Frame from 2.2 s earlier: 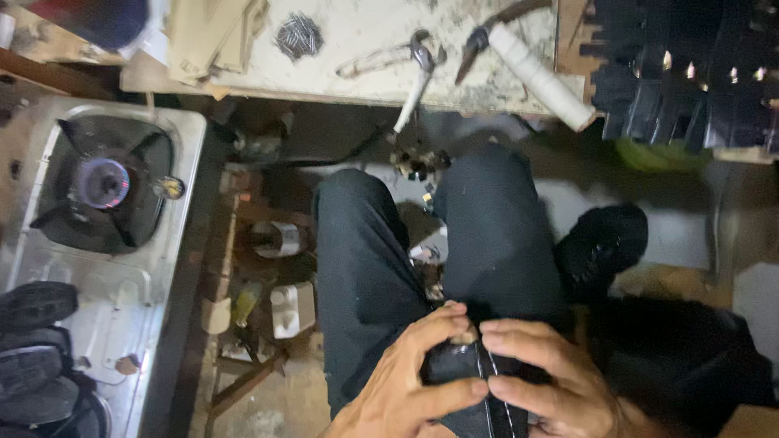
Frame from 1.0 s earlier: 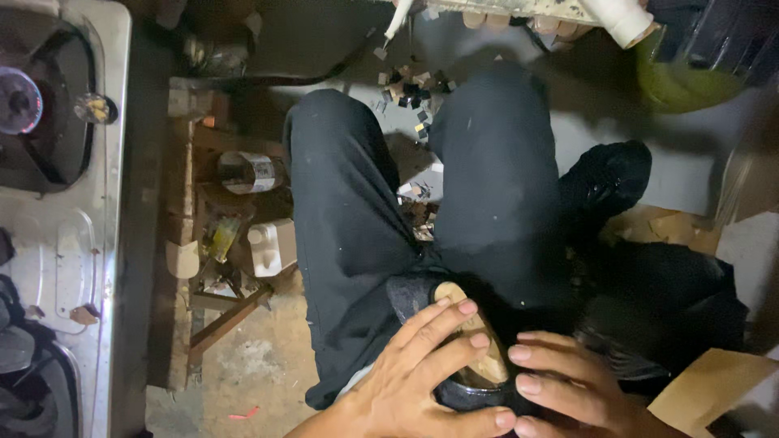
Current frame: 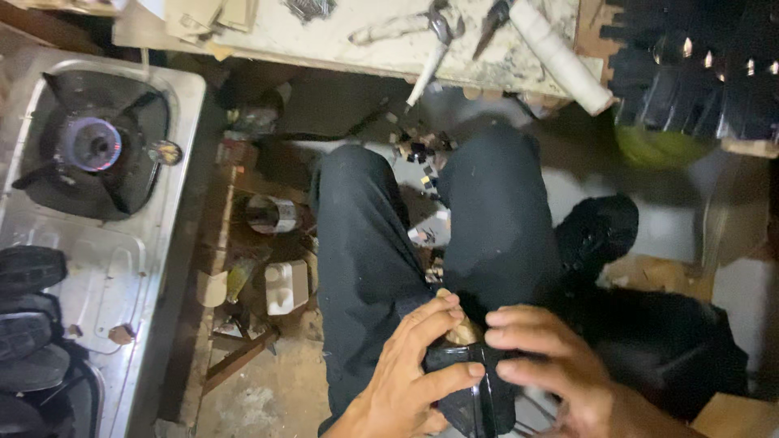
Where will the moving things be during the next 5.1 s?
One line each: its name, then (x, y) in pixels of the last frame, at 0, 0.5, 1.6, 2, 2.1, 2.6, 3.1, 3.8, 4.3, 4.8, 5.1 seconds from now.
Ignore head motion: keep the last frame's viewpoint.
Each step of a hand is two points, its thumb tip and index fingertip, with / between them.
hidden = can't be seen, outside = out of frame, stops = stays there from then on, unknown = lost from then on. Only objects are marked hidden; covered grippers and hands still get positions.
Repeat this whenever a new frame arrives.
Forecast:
wooden shoe last with black lace upper: (465, 363) (454, 345) (452, 312) (445, 310) (445, 313) (450, 304) (460, 297) (457, 297) (461, 303) (461, 349) (469, 353)
small metal nail: hidden hidden hidden hidden hidden hidden hidden outside outside (452, 268) (484, 333)
left hand: (464, 408)/(477, 370) (469, 365)/(468, 352) (442, 294)/(449, 286) (426, 286)/(441, 276) (440, 293)/(444, 286) (429, 284)/(444, 279) (446, 278)/(454, 276) (445, 270)/(450, 274) (445, 291)/(459, 281) (455, 401)/(467, 352) (462, 395)/(479, 358)
right hand: (510, 431)/(507, 369) (408, 92)/(410, 75) outside outside outside outside outside outside outside (465, 255)/(468, 259) (497, 330)/(503, 325)

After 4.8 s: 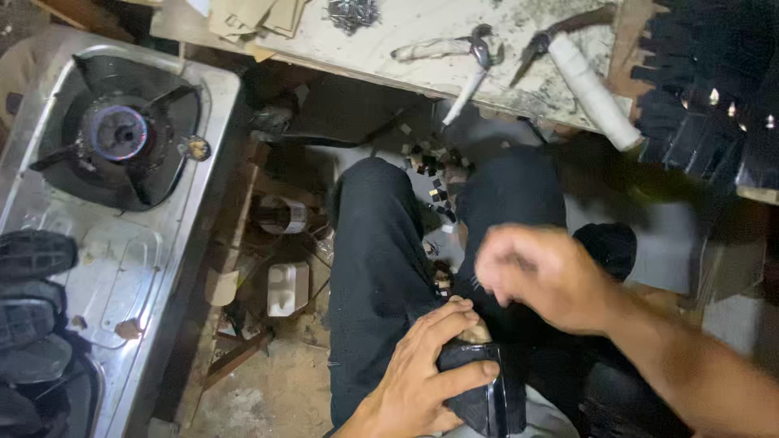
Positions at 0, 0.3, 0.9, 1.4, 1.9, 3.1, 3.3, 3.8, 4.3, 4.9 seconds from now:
wooden shoe last with black lace upper: (480, 365) (486, 369) (493, 370) (491, 369) (487, 362) (483, 350) (488, 350) (492, 354) stops
hammer with white wrapped handle: (582, 75) (582, 75) (582, 75) (582, 75) (582, 75) (629, 345) (654, 382) (635, 349) (650, 374) (702, 422)
small metal nail: (476, 285) (506, 352) (509, 352) (508, 353) (497, 349) hidden hidden hidden hidden hidden
left hand: (469, 415)/(489, 369) (475, 410)/(499, 376) (495, 413)/(507, 372) (494, 411)/(511, 372) (490, 412)/(506, 366) (492, 380)/(491, 333) (493, 384)/(499, 333) (492, 385)/(499, 337) stops
right hand: (491, 273)/(492, 277) (520, 349)/(524, 345) (521, 353)/(529, 345) (519, 355)/(529, 347) (512, 356)/(516, 345) (631, 376)/(626, 354) (637, 391)/(669, 396) (642, 405)/(655, 352) (633, 405)/(635, 368) (641, 428)/(650, 410)

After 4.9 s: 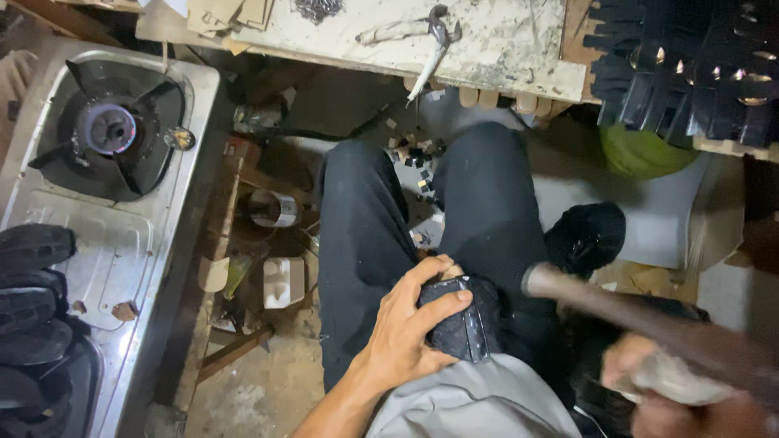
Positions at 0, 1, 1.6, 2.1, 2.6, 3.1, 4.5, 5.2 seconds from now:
wooden shoe last with black lace upper: (460, 316) (469, 248) (434, 236) (427, 243) (422, 254) (430, 252) (464, 236) (446, 280)
hammer with white wrapped handle: (667, 365) (548, 23) (559, 40) stops
left hand: (466, 348)/(465, 295) (448, 274)/(467, 220) (448, 310)/(451, 275) (339, 232)/(333, 212) (352, 227)/(349, 226) (344, 229)/(340, 229) (388, 269)/(388, 274) (434, 265)/(427, 200)
right hand: (613, 377)/(621, 361) (552, 60)/(556, 27) (510, 273)/(513, 240) (499, 280)/(508, 247) (501, 299)/(506, 265) (509, 288)/(517, 256) (457, 308)/(458, 291) (453, 268)/(445, 223)

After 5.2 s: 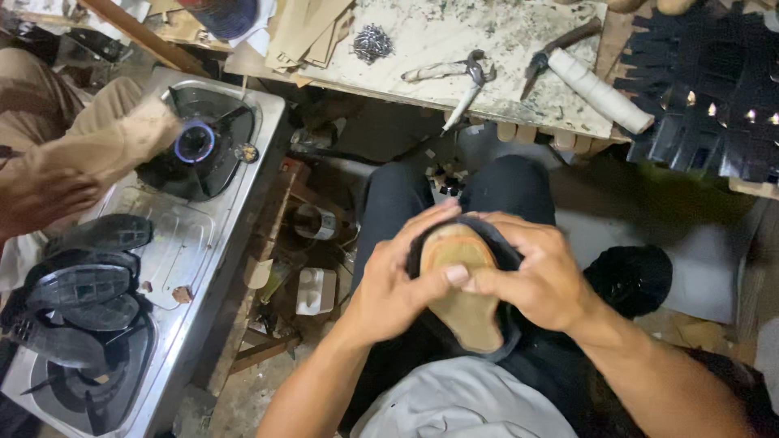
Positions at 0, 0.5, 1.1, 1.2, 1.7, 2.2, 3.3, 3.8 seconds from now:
wooden shoe last with black lace upper: (463, 290) (448, 282) (444, 269) (443, 270) (450, 272) (468, 277) (492, 291) (474, 285)
lasting pincers with white wrapped handles: (459, 77) (459, 77) (462, 79) (466, 78) (518, 165) (624, 199) (538, 247) (504, 256)
left hand: (453, 275)/(451, 216) (429, 253)/(435, 221) (432, 228)/(436, 207) (431, 230)/(436, 209) (439, 232)/(441, 209) (462, 237)/(461, 211) (495, 265)/(505, 233) (474, 262)/(491, 221)
right hand: (470, 279)/(466, 237) (448, 270)/(449, 250) (460, 107)/(482, 61) (464, 96)/(492, 55) (541, 187)/(533, 144) (638, 233)/(623, 162) (533, 274)/(560, 292) (509, 277)/(518, 284)

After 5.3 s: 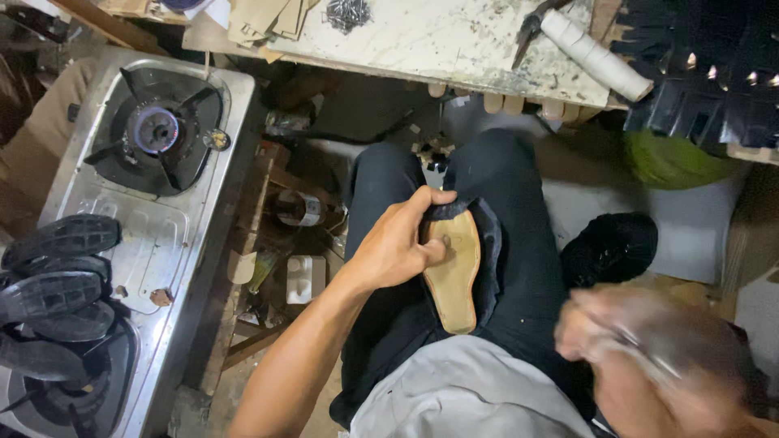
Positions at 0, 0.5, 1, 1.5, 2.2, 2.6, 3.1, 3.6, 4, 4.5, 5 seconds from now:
wooden shoe last with black lace upper: (458, 265) (428, 256) (437, 226) (407, 239) (461, 303) (461, 308) (462, 313) (465, 303) (405, 228) (446, 198) (435, 204)
lasting pincers with white wrapped handles: (633, 347) (515, 326) (551, 324) (551, 324) (551, 324) (551, 324) (551, 324) (551, 324) (537, 322) (554, 254) (532, 190)
left hand: (444, 242)/(451, 197) (406, 222)/(401, 186) (322, 187)/(327, 153) (371, 228)/(394, 216) (419, 283)/(436, 252) (422, 272)/(418, 275) (414, 271)/(506, 276) (414, 266)/(496, 271) (352, 202)/(424, 193) (474, 226)/(468, 186) (473, 228)/(463, 204)
right hand: (505, 270)/(508, 256) (532, 335)/(539, 322) (514, 280)/(500, 243) (459, 318)/(476, 274) (510, 287)/(508, 280) (521, 283)/(522, 279) (515, 278)/(516, 278) (507, 253)/(500, 251) (518, 342)/(531, 306) (534, 273)/(531, 261) (519, 210)/(516, 218)

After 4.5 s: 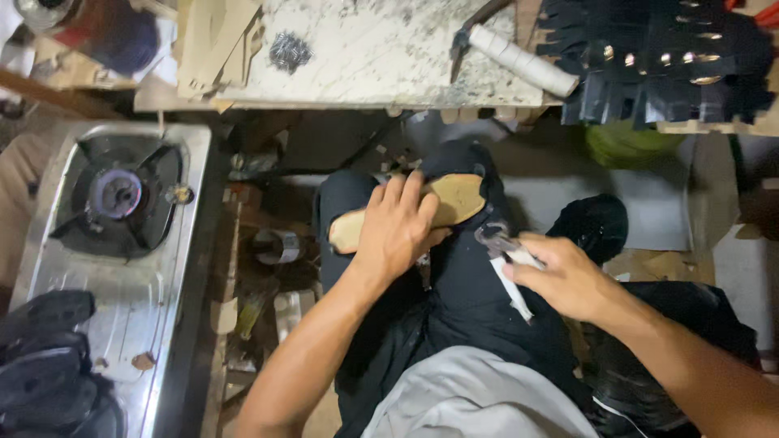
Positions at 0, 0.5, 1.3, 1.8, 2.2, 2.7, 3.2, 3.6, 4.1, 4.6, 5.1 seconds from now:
wooden shoe last with black lace upper: (411, 213) (402, 220) (403, 212) (413, 220) (411, 222) (410, 217) (395, 234) (407, 186) (407, 200) stops
lasting pincers with white wrapped handles: (506, 253) (469, 198) (447, 182) (467, 194) (500, 188) (503, 193) (508, 228) (449, 257) (364, 301) (324, 319) (339, 285)
left hand: (443, 236)/(430, 199) (443, 238)/(429, 216) (442, 227)/(432, 205) (439, 233)/(442, 220) (432, 234)/(438, 216) (445, 236)/(438, 215) (475, 222)/(464, 201) (357, 221)/(330, 191) (370, 270)/(362, 248) (378, 274)/(371, 256) (366, 262)/(359, 242)
right hand: (508, 272)/(504, 260) (482, 213)/(482, 221) (469, 210)/(473, 201) (480, 229)/(494, 220) (482, 199)/(485, 196) (485, 209)/(481, 216) (502, 227)/(495, 240) (449, 257)/(439, 258) (414, 286)/(402, 272) (420, 287)/(404, 261) (411, 276)/(407, 259)

